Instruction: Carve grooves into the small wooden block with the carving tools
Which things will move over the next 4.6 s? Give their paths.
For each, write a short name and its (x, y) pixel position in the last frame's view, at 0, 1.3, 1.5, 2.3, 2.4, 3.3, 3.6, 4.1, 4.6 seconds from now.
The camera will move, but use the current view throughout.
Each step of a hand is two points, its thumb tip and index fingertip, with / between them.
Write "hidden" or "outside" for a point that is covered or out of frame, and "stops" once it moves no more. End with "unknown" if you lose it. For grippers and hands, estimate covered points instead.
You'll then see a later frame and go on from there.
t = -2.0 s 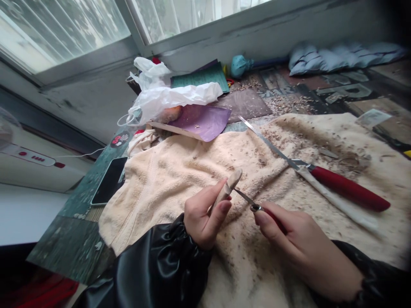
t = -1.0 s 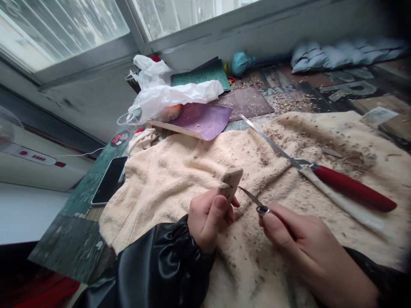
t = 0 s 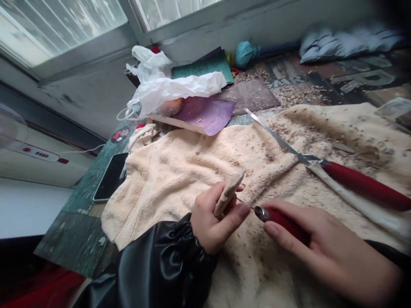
short red-handled carving knife: (262, 213) (262, 213) (261, 212) (259, 209) (259, 209) (261, 205) (261, 204) (262, 205) (263, 207)
left hand: (248, 206)/(243, 192) (248, 201)/(241, 197) (249, 200)/(241, 199) (245, 195)/(235, 198) (245, 196)/(235, 198) (242, 194)/(237, 206) (242, 193)/(232, 212) (244, 195)/(235, 213) (248, 199)/(236, 205)
right hand: (263, 224)/(263, 227) (255, 219)/(275, 238) (256, 220)/(276, 239) (254, 218)/(274, 234) (254, 218)/(275, 234) (260, 216)/(274, 219) (263, 216)/(279, 221) (262, 221)/(278, 226) (260, 218)/(282, 232)

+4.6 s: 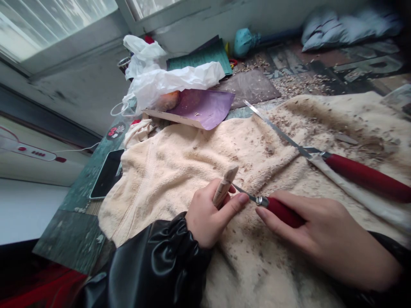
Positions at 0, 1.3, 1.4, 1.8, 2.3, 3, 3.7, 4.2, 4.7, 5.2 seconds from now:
small notched wooden block: (225, 186) (228, 187) (234, 190) (227, 187) (228, 189) (229, 189) (230, 194) (233, 192) stops
short red-handled carving knife: (263, 202) (261, 208) (261, 208) (262, 206) (262, 208) (261, 208) (263, 215) (263, 210) stops
left hand: (247, 195)/(235, 200) (249, 197)/(238, 214) (249, 196)/(241, 216) (249, 196)/(240, 200) (248, 197)/(239, 209) (249, 198)/(239, 212) (254, 203)/(241, 213) (252, 201)/(238, 206) (248, 196)/(232, 207) (250, 198)/(235, 205)
right hand: (259, 214)/(282, 227) (254, 214)/(282, 237) (254, 214)/(283, 237) (253, 213)/(281, 235) (253, 213)/(279, 235) (252, 214)/(278, 236) (255, 220)/(285, 245) (253, 215)/(278, 236) (255, 214)/(280, 231) (254, 213)/(272, 237)

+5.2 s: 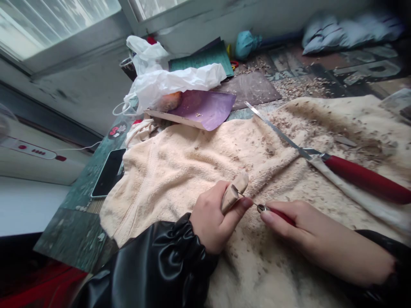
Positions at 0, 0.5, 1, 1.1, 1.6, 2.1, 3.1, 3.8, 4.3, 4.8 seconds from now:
short red-handled carving knife: (262, 209) (262, 204) (263, 206) (265, 204) (265, 211) (263, 209) (260, 201) (261, 203) (257, 197) (261, 201)
left hand: (252, 197)/(237, 205) (249, 196)/(233, 206) (255, 203)/(240, 199) (260, 210)/(244, 196) (261, 211)/(237, 211) (258, 207)/(234, 210) (253, 198)/(232, 206) (255, 199)/(234, 207) (252, 193)/(232, 201) (257, 200)/(234, 201)
right hand: (255, 213)/(273, 236) (254, 210)/(276, 227) (257, 211)/(283, 232) (257, 211)/(285, 231) (255, 216)/(270, 234) (251, 215)/(271, 233) (250, 208)/(273, 220) (250, 207)/(266, 228) (251, 207)/(271, 216) (252, 207)/(270, 227)

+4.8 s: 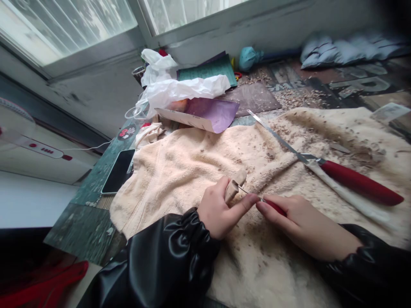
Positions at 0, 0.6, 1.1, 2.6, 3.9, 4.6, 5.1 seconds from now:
left hand: (258, 197)/(237, 199) (252, 191)/(235, 196) (254, 197)/(240, 191) (258, 203)/(241, 199) (262, 200)/(248, 204) (260, 205)/(242, 199) (259, 201)/(239, 197)
right hand: (253, 204)/(270, 224) (254, 203)/(274, 214) (256, 205)/(276, 219) (258, 207)/(280, 227) (260, 210)/(283, 220) (257, 209)/(282, 226) (256, 212)/(278, 227)

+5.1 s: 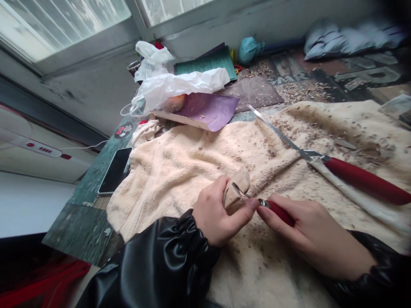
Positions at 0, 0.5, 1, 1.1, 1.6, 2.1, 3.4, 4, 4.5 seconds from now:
small notched wooden block: (236, 189) (231, 184) (238, 192) (239, 193) (246, 195) (244, 194) (240, 189) (244, 193) (242, 192)
short red-handled carving knife: (263, 203) (264, 202) (264, 205) (265, 207) (267, 210) (265, 206) (265, 205) (264, 213) (266, 214)
left hand: (259, 202)/(238, 197) (257, 200)/(238, 195) (263, 209)/(239, 200) (263, 210)/(239, 202) (263, 210)/(237, 206) (259, 201)/(236, 205) (260, 199)/(235, 199) (262, 202)/(237, 203) (263, 202)/(238, 203)
right hand: (257, 213)/(279, 228) (258, 212)/(283, 229) (258, 213)/(283, 232) (258, 214)/(280, 233) (259, 216)/(281, 241) (255, 212)/(274, 230) (257, 211)/(274, 231) (259, 210)/(281, 245) (257, 207)/(272, 238)

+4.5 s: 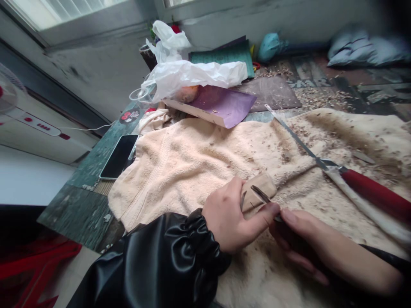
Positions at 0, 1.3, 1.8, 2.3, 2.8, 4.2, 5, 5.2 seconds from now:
small notched wooden block: (257, 193) (254, 192) (256, 183) (283, 181) (270, 177) (252, 165) (251, 162) (251, 162)
short red-handled carving knife: (279, 218) (297, 198) (311, 200) (347, 170) (299, 183) (275, 192) (269, 191) (271, 192)
left hand: (281, 206)/(250, 204) (273, 201)/(254, 179) (261, 186)/(251, 171) (255, 187)/(255, 174) (248, 184)/(248, 181) (245, 188)/(241, 192) (246, 183)/(238, 193) (245, 184)/(240, 191)
right hand: (271, 211)/(282, 243) (305, 205)/(301, 222) (282, 223)/(283, 205) (316, 191)/(314, 180) (299, 196)/(296, 192) (277, 203)/(290, 209) (268, 198)/(280, 213) (272, 202)/(285, 214)

